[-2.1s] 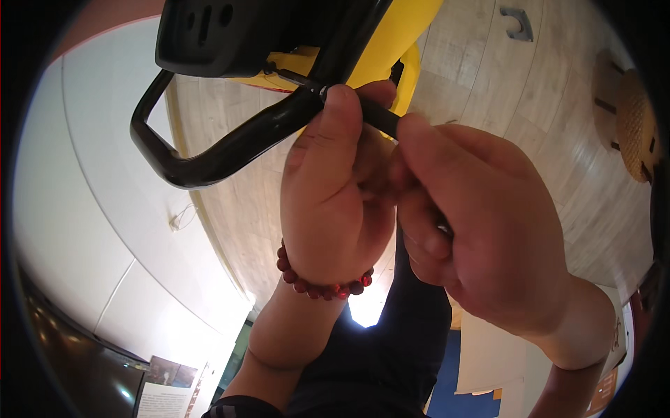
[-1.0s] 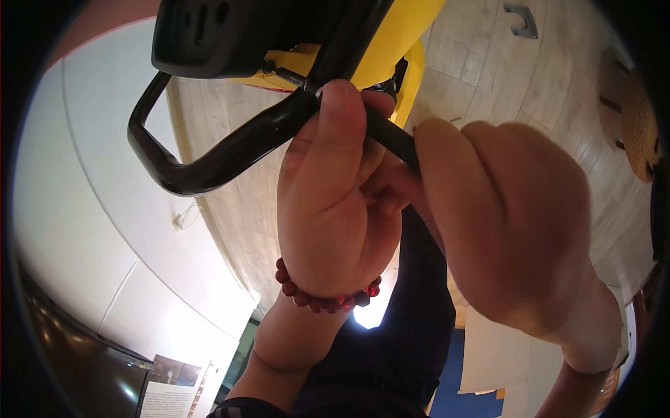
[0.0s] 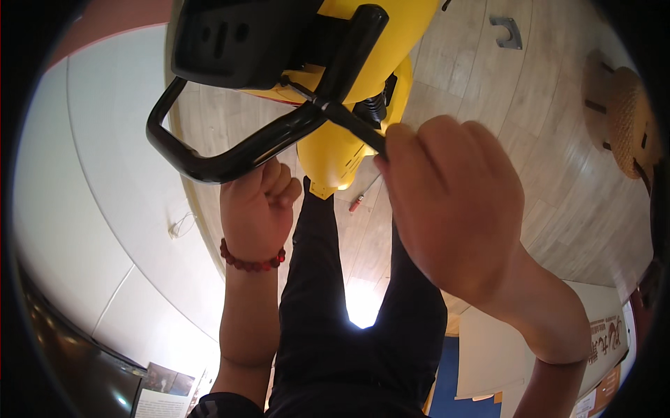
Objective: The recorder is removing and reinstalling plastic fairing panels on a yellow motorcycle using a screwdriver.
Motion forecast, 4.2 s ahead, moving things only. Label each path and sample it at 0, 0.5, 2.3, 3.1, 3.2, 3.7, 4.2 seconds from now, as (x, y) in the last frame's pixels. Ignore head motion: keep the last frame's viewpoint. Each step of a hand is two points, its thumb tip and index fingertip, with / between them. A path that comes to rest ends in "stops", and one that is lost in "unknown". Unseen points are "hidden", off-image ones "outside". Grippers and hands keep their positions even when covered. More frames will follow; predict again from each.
black-handled screwdriver: (352, 123) (369, 109) (372, 112) (363, 256) (351, 254) (374, 282) (405, 352)
handful of small black screws: hidden hidden hidden (201, 235) (201, 242) (204, 273) (220, 392)
left hand: (258, 147)/(278, 128) (260, 100)/(287, 78) (258, 126)/(269, 128) (200, 221)/(203, 231) (195, 223)/(197, 232) (198, 262)/(203, 270) (205, 378)/(208, 392)
right hand: (401, 165)/(405, 145) (427, 146)/(421, 105) (443, 132)/(409, 90) (360, 275)/(358, 270) (349, 275)/(348, 269) (372, 299)/(370, 292) (404, 363)/(401, 354)

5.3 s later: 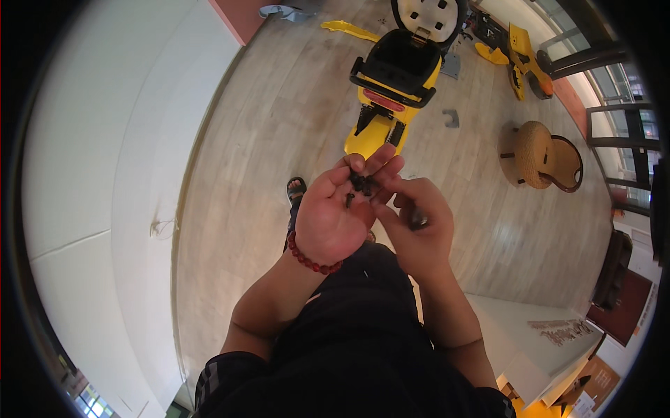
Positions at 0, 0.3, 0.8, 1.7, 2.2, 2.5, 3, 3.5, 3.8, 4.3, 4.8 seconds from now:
black-handled screwdriver: (417, 218) (337, 150) (306, 47) (217, 0) outside outside outside outside (348, 5) (356, 37) (365, 55)
handful of small black screws: (361, 185) (178, 25) (150, 1) outside outside outside outside outside outside outside (375, 13)
left hand: (345, 167)/(359, 165) (285, 111)/(290, 106) (224, 65)/(222, 58) outside outside outside outside outside outside (366, 15)/(369, 18) (383, 51)/(384, 54)
right hand: (382, 208)/(386, 187) (314, 141)/(315, 119) (264, 66)/(263, 61) (230, 1)/outside outside outside outside outside outside/(333, 2) (346, 31)/(344, 33) (353, 53)/(352, 53)

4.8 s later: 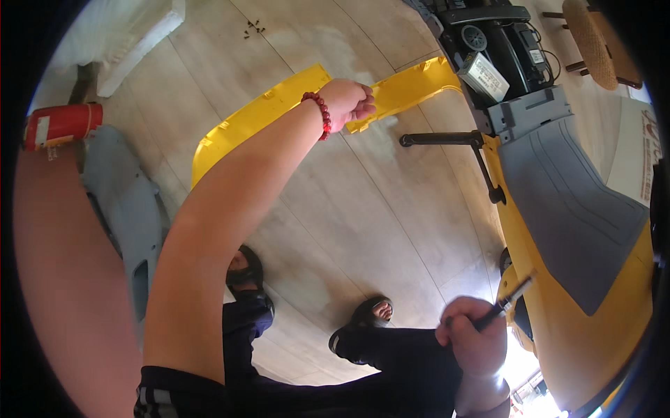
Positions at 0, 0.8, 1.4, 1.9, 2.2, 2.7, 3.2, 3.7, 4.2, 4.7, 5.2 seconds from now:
black-handled screwdriver: (496, 310) (514, 338) (522, 337) (515, 341) (514, 345) (505, 349) (515, 347) (518, 350) (516, 343) (514, 345) (516, 354)
handful of small black screws: (351, 122) (374, 96) (383, 97) stops
small black screw: hidden hidden (357, 93) (360, 104) (363, 119) hidden hidden hidden (365, 168) (362, 171) hidden
left hand: (365, 93)/(372, 95) (374, 90)/(377, 96) (357, 89)/(372, 81) (356, 93)/(382, 87) (369, 108)/(389, 101) outside/(288, 372) outside/(327, 353) (386, 219)/(391, 202) (354, 169)/(396, 132) (352, 182)/(395, 146) (358, 247)/(379, 241)
right hand: (452, 323)/(445, 321) (473, 341)/(464, 343) (488, 345)/(471, 343) (478, 344)/(463, 344) (483, 349)/(464, 348) (460, 351)/(457, 350) (475, 350)/(466, 351) (479, 352)/(468, 352) (476, 346)/(466, 349) (473, 350)/(463, 350) (484, 358)/(469, 357)

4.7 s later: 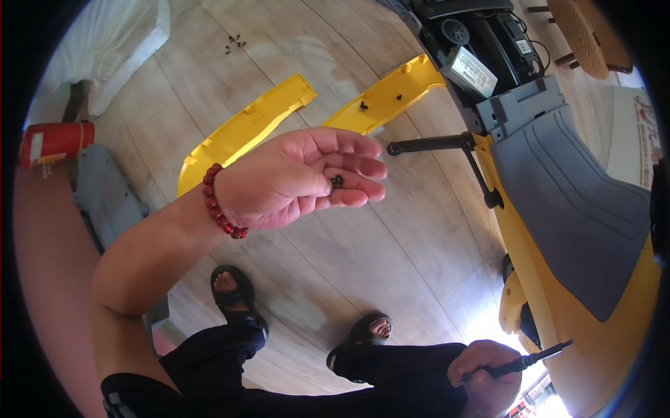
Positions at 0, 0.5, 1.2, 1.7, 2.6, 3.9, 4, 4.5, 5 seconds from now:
black-handled screwdriver: (518, 364) (521, 372) (514, 371) (463, 355) (400, 397) hidden hidden hidden hidden
left hand: (326, 194)/(372, 152) (344, 264)/(366, 257) (405, 299)/(435, 294) (465, 325)/(469, 324) (368, 403)/(393, 387) unknown
right hand: (472, 373)/(462, 371) (484, 381)/(469, 377) (467, 371)/(461, 371) (455, 349)/(461, 335) (391, 406)/(391, 401) unknown

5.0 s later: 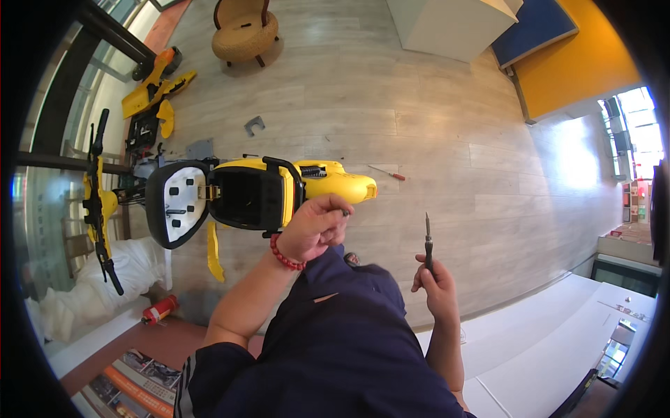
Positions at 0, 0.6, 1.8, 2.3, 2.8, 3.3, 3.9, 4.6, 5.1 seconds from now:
black-handled screwdriver: (428, 249) (436, 180) (432, 140) (398, 156) (363, 143) (324, 97) (333, 133) (332, 150) (322, 151)
small black screw: (344, 213) (359, 157) (386, 161) (350, 178) (326, 168) hidden hidden hidden hidden
left hand: (341, 215)/(347, 213) (352, 164)/(358, 154) (387, 165)/(386, 160) (350, 183)/(353, 177) (326, 171)/(327, 168) (316, 133)/(315, 131) (329, 152)/(326, 152) (328, 166)/(322, 168) (318, 169)/(312, 169)
right hand: (423, 269)/(417, 258) (454, 195)/(443, 181) (453, 137)/(439, 139) (417, 153)/(405, 152) (379, 135)/(374, 135) (330, 87)/(328, 90) (343, 118)/(341, 120) (345, 139)/(342, 144) (335, 140)/(331, 145)

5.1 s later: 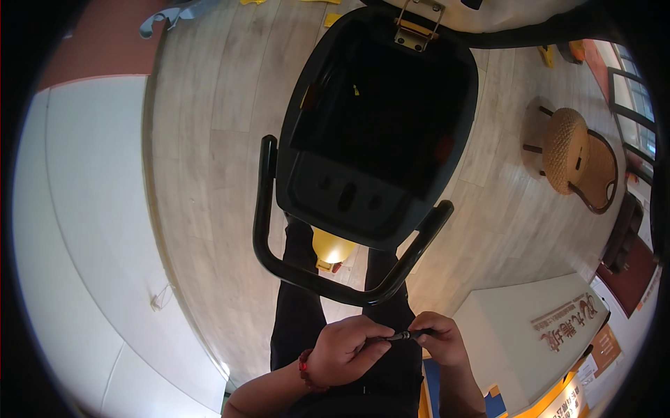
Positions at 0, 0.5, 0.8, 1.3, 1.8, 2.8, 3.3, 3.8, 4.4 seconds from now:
black-handled screwdriver: (410, 334) (405, 333) (423, 332) (459, 316) (451, 289) (447, 269) stops
small black screw: hidden hidden hidden (430, 294) (413, 265) (419, 250) (413, 251) (408, 258) (402, 260)
left hand: (384, 346)/(389, 334) (373, 340)/(382, 328) (393, 335)/(403, 324) (430, 301)/(440, 296) (410, 270)/(425, 265) (399, 254)/(422, 241) (396, 254)/(419, 240) (397, 264)/(421, 251) (397, 266)/(420, 243)
right hand: (417, 339)/(412, 331) (413, 336)/(408, 329) (429, 338)/(424, 329) (462, 328)/(459, 318) (463, 303)/(465, 289) (465, 287)/(469, 266) (465, 280)/(468, 262) (463, 279)/(459, 265) (458, 280)/(454, 266)

